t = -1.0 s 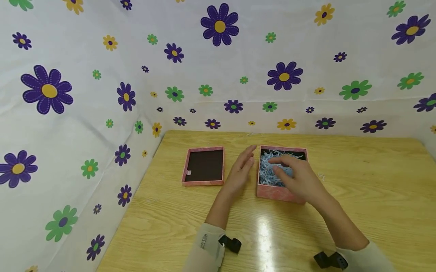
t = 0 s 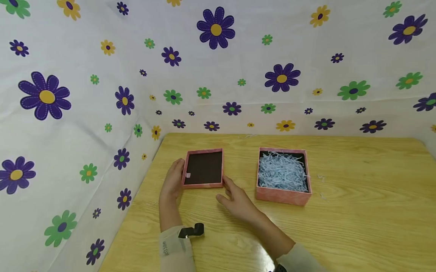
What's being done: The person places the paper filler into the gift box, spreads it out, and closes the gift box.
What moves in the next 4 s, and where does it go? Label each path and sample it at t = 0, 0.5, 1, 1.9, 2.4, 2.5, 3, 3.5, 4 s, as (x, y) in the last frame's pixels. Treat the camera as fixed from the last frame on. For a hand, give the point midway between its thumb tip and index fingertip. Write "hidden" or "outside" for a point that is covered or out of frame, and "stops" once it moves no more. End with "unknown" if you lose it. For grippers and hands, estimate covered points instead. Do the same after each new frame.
pink gift box lid with ribbon bow: (204, 168) (211, 157) (259, 147) (287, 154) (285, 157) (285, 159) (286, 164) (286, 168) (284, 170)
left hand: (185, 157) (192, 147) (232, 141) (252, 143) (254, 150) (257, 150) (263, 152) (263, 153) (261, 155)
right hand: (221, 183) (230, 175) (284, 162) (318, 153) (318, 153) (314, 154) (306, 160) (301, 162) (302, 153)

